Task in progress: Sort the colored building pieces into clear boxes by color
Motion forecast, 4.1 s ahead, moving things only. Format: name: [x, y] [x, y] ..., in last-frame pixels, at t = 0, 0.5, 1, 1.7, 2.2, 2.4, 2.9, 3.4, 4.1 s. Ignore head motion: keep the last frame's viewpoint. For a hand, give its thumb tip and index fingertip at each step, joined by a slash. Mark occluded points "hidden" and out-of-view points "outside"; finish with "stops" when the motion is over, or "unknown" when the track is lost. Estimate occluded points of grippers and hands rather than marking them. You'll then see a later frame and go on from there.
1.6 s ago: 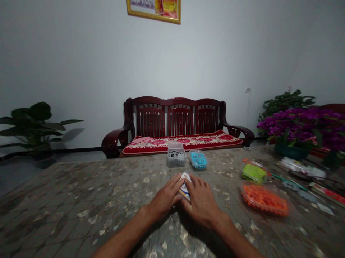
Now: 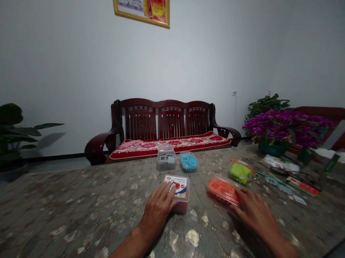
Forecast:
clear box with labelled lid: [177, 193] [174, 187] [168, 182] [144, 166] stops
clear box of gray pieces: [167, 159] [167, 159] [167, 159] [167, 159] [166, 162] [168, 171] [169, 191] [167, 194] [164, 194]
clear box of orange pieces: [224, 191] [211, 176] [208, 161] stops
left hand: [175, 200]/[176, 187] [171, 193]/[174, 183] [165, 187]/[167, 177] [141, 169]/[143, 163] [141, 169]/[143, 161] [143, 174]/[146, 165] [159, 168]/[166, 173] [148, 163]/[158, 165] [164, 195]/[167, 184]
right hand: [234, 203]/[234, 190] [214, 182]/[216, 173] [206, 165]/[209, 158] [181, 176]/[175, 164] [173, 164]/[169, 164] [175, 176]/[170, 175] [187, 173]/[183, 171] [192, 170]/[181, 167] [166, 187]/[164, 178]

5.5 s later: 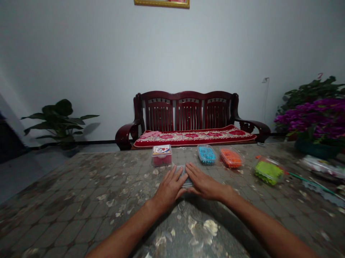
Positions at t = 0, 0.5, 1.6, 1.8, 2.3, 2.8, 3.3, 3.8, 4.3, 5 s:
clear box of gray pieces: [184, 178] [186, 178] [187, 169] [187, 163] [187, 153] [183, 152] [179, 153] stops
clear box of lime green pieces: [268, 172] [268, 172] [247, 163] [245, 163] [242, 162] [236, 160] [231, 157] [233, 161] stops
left hand: [183, 189]/[189, 174] [183, 191]/[189, 174] [183, 177]/[184, 164] [185, 169]/[185, 159] [182, 155]/[186, 150] [177, 156]/[181, 149] [171, 183]/[176, 173] [170, 192]/[172, 182] stops
right hand: [188, 191]/[184, 170] [188, 193]/[183, 170] [253, 164]/[249, 157] [252, 164]/[248, 158] [249, 162]/[245, 158] [243, 160]/[238, 156] [227, 161]/[223, 157] [199, 182]/[196, 177] [202, 182]/[199, 179] [201, 182]/[199, 180]

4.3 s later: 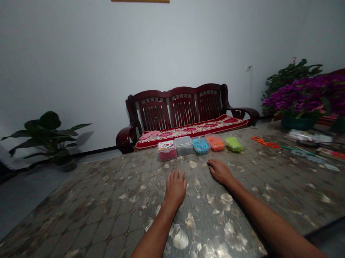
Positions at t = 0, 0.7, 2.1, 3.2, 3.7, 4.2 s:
clear box with labelled lid: [167, 150] [167, 150] [165, 151] [162, 164] [172, 166] [173, 166]
left hand: [184, 180]/[184, 172] [182, 181]/[183, 174] [159, 171]/[157, 165] [152, 168]/[149, 160] [169, 172]/[173, 166] [170, 172]/[173, 166]
right hand: [210, 166]/[207, 165] [209, 167]/[206, 166] [168, 152]/[163, 149] [168, 167]/[161, 155] [183, 168]/[173, 160] [180, 168]/[173, 162]

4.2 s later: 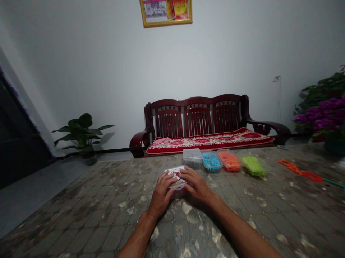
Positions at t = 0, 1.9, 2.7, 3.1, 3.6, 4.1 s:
clear box with labelled lid: [177, 181] [136, 172] [142, 172] [149, 175] [150, 170] [144, 160]
bunch of red building pieces: hidden [136, 176] [149, 189] [149, 193] stops
left hand: [172, 187]/[177, 181] [130, 161]/[130, 167] [143, 178]/[139, 173] [148, 180]/[142, 174] [150, 176]/[144, 170] [147, 166]/[139, 161]
right hand: [184, 185]/[177, 176] [180, 181]/[176, 178] [179, 188]/[173, 186] stops

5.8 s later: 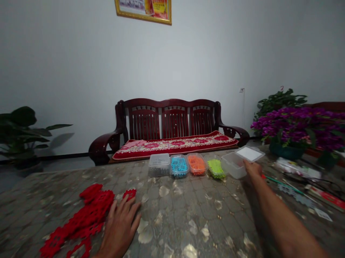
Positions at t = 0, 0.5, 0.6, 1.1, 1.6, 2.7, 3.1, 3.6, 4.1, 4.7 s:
clear box of gray pieces: [160, 165] [160, 165] [160, 165] [160, 165] [153, 173] [146, 190] stops
bunch of red building pieces: [87, 216] [87, 216] [68, 228] [57, 234] [53, 232] [65, 226] stops
left hand: [136, 214]/[140, 205] [124, 208]/[128, 200] [121, 208]/[126, 200] [106, 208]/[105, 196] [116, 202]/[119, 187] [142, 200]/[147, 190] [142, 199]/[146, 189] [141, 205]/[150, 189] [144, 201]/[151, 186] [145, 200]/[151, 186]

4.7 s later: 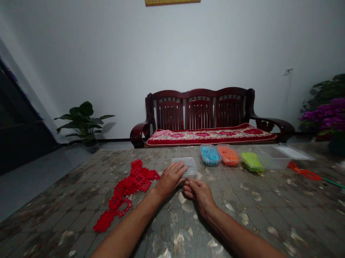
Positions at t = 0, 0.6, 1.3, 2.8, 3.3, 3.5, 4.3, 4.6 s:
right hand: [188, 179]/[188, 180] [188, 178]/[189, 180] [186, 178]/[187, 180] [188, 176]/[191, 179] [191, 172]/[193, 175] [190, 173]/[193, 174] [189, 173]/[192, 177] [202, 165]/[203, 167]

